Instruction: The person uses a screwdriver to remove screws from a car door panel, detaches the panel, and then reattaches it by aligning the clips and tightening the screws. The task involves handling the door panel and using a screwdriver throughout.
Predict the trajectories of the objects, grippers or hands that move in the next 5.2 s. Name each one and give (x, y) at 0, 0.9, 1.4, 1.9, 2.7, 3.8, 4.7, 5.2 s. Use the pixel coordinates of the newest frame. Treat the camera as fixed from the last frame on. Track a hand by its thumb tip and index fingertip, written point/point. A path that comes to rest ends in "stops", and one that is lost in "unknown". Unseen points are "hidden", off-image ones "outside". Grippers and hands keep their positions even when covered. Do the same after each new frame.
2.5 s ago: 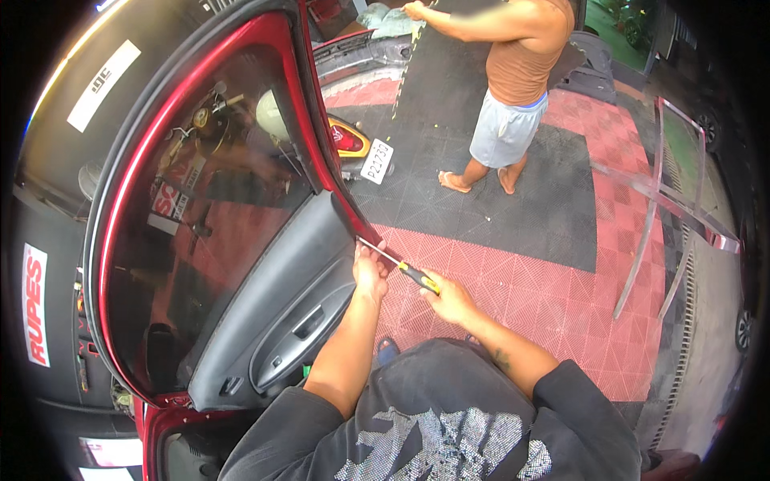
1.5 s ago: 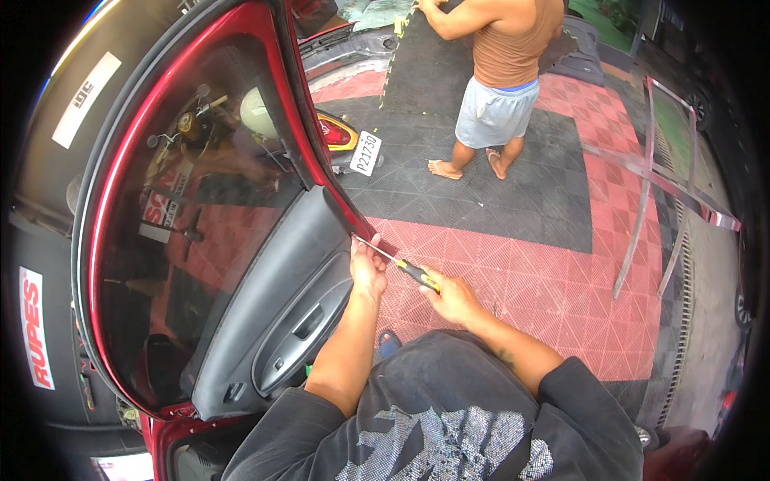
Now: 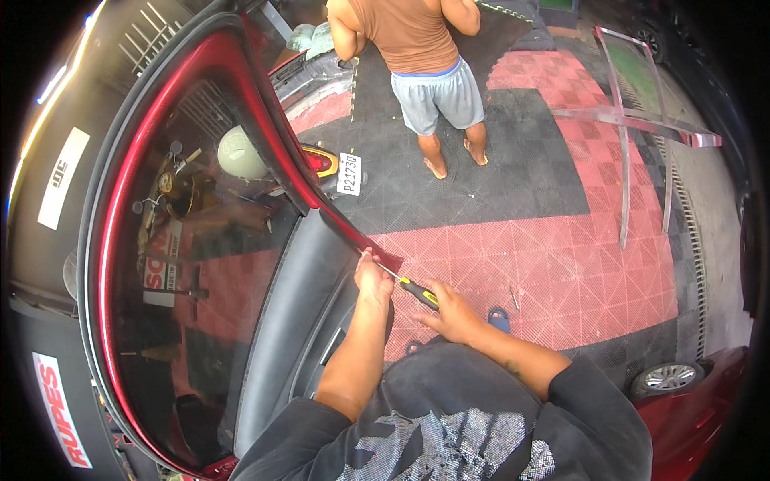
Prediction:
yellow and black screwdriver: (404, 281) (402, 282) (399, 283) (400, 277) (400, 279) (397, 273) stops
right hand: (425, 298)/(428, 284) (421, 304)/(425, 291) (412, 303)/(418, 290) (422, 304)/(432, 292) (421, 291)/(423, 294) (417, 289)/(425, 285) (414, 289)/(422, 283) (414, 282)/(408, 287)

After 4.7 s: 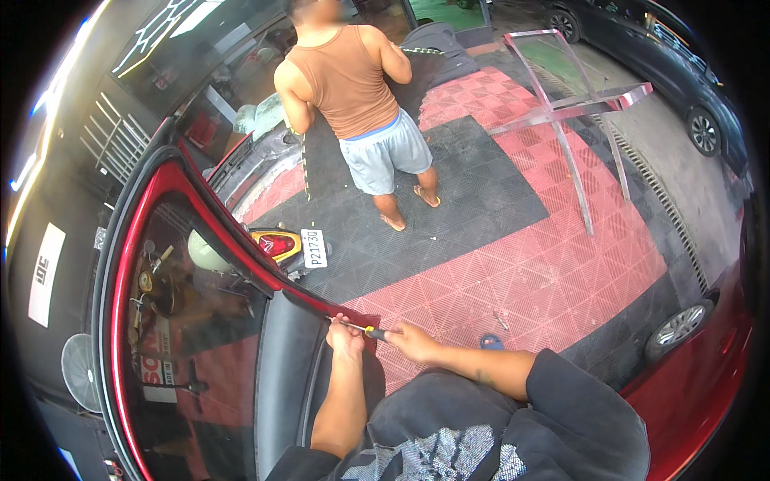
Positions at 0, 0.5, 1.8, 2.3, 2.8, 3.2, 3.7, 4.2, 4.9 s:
yellow and black screwdriver: (365, 329) (368, 331) (367, 332) (369, 331) (363, 332) (359, 333) (399, 332) (476, 299) (461, 359)
left hand: (334, 317)/(338, 314) (332, 317)/(337, 314) (332, 318)/(336, 313) (336, 319)/(342, 314) (331, 318)/(336, 315) (328, 318)/(333, 314) (327, 322)/(331, 316) (393, 392)/(386, 384) (412, 431)/(423, 430)
right hand: (386, 341)/(393, 334) (385, 336)/(382, 341) (389, 342)/(379, 331) (389, 346)/(376, 330) (375, 338)/(372, 333) (365, 336)/(361, 329) (408, 332)/(405, 329) (484, 298)/(482, 299) (473, 356)/(465, 353)

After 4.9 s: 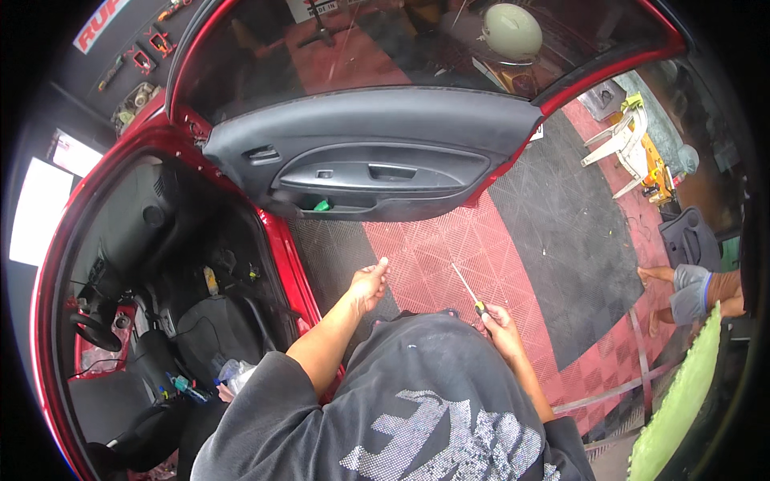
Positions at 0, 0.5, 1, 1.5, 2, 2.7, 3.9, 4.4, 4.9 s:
yellow and black screwdriver: (478, 303) (425, 309) (399, 302) (345, 298) (358, 265) (344, 261) (422, 206) (418, 208) (426, 215)
left hand: (385, 261)/(387, 272) (303, 260)/(325, 253) (282, 262)/(300, 261) (298, 268)/(331, 257) (323, 259)/(356, 242) (354, 233)/(368, 220) (362, 173)/(376, 170) (369, 180)/(377, 173) (375, 184)/(383, 178)
right hand: (483, 316)/(482, 306) (434, 322)/(434, 310) (409, 318)/(409, 301) (360, 312)/(362, 296) (359, 280)/(367, 269) (369, 259)/(366, 244) (425, 222)/(444, 219) (422, 222)/(435, 221) (446, 218)/(440, 229)

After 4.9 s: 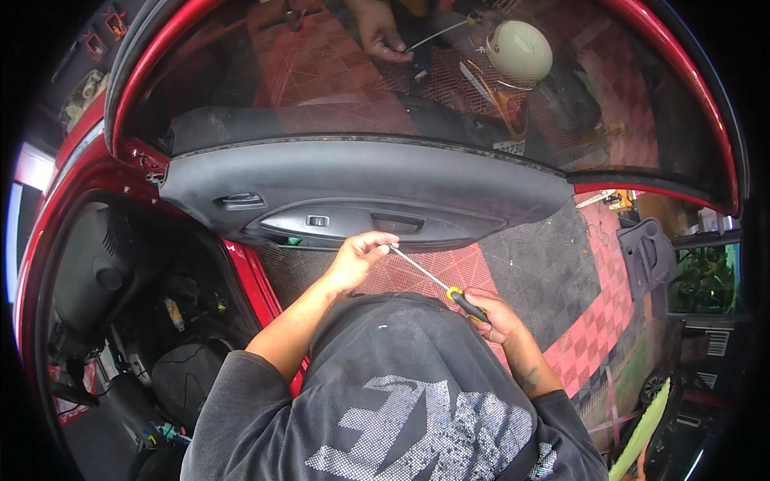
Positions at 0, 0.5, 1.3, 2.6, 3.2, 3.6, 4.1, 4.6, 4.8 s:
yellow and black screwdriver: (448, 289) (439, 283) (430, 238) (413, 228) (419, 227) (415, 228) (415, 225) (415, 234) (419, 222)
small metal screw: (392, 245) (389, 240) (391, 225) hidden hidden hidden hidden hidden hidden
left hand: (389, 249)/(396, 240) (390, 248)/(388, 235) (418, 246)/(421, 234) (417, 234)/(420, 226) (417, 233)/(419, 221) (413, 232)/(414, 221) stops
right hand: (470, 294)/(463, 304) (451, 298)/(452, 292) (443, 249)/(449, 241) (418, 230)/(435, 220) (428, 232)/(438, 222) (423, 240)/(437, 220) (423, 233)/(438, 219) (426, 239)/(437, 225) (436, 229)/(442, 221)

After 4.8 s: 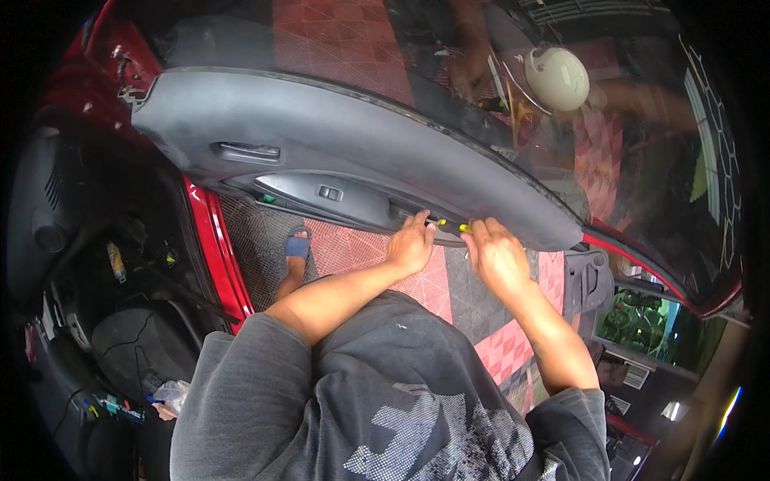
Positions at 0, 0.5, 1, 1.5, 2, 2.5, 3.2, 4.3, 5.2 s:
yellow and black screwdriver: (442, 222) (433, 224) (439, 226) (435, 225) (438, 227) (444, 291) (397, 360) (369, 395) (334, 412)
small metal screw: hidden hidden hidden hidden hidden hidden (337, 362) (312, 396) (286, 418)
left hand: (430, 228)/(424, 213) (433, 235)/(424, 213) (434, 231)/(428, 216) (430, 232)/(424, 220) (414, 243)/(411, 220) (302, 299)/(283, 284) (320, 373)/(295, 358) (300, 400)/(293, 393) (275, 424)/(271, 417)
right hand: (468, 241)/(474, 234) (451, 239)/(464, 225) (457, 241)/(467, 230) (451, 249)/(454, 226) (455, 241)/(462, 222) (458, 319)/(448, 312) (406, 373)/(396, 350) (377, 406)/(372, 385) (350, 423)/(342, 404)

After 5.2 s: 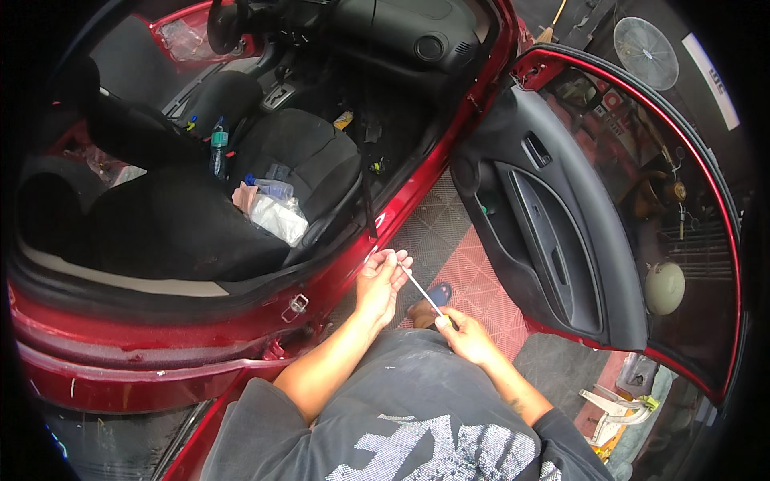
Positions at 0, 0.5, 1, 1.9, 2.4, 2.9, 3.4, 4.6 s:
yellow and black screwdriver: (432, 304) (468, 245) (481, 190) (521, 172) (520, 174) (514, 167) stops
small metal screw: (401, 263) (449, 203) (519, 147) (542, 156) (544, 158) hidden hidden hidden
left hand: (390, 255)/(391, 252) (445, 190)/(443, 190) (519, 146)/(516, 151) (530, 172)/(541, 158) (534, 168)/(544, 158) (489, 157)/(502, 184) (496, 171)/(498, 149) (497, 162)/(492, 155)
right hand: (436, 321)/(437, 311) (476, 254)/(463, 253) (492, 173)/(487, 173) (526, 160)/(519, 162) (526, 163)/(519, 164) (527, 162)/(521, 160) stops

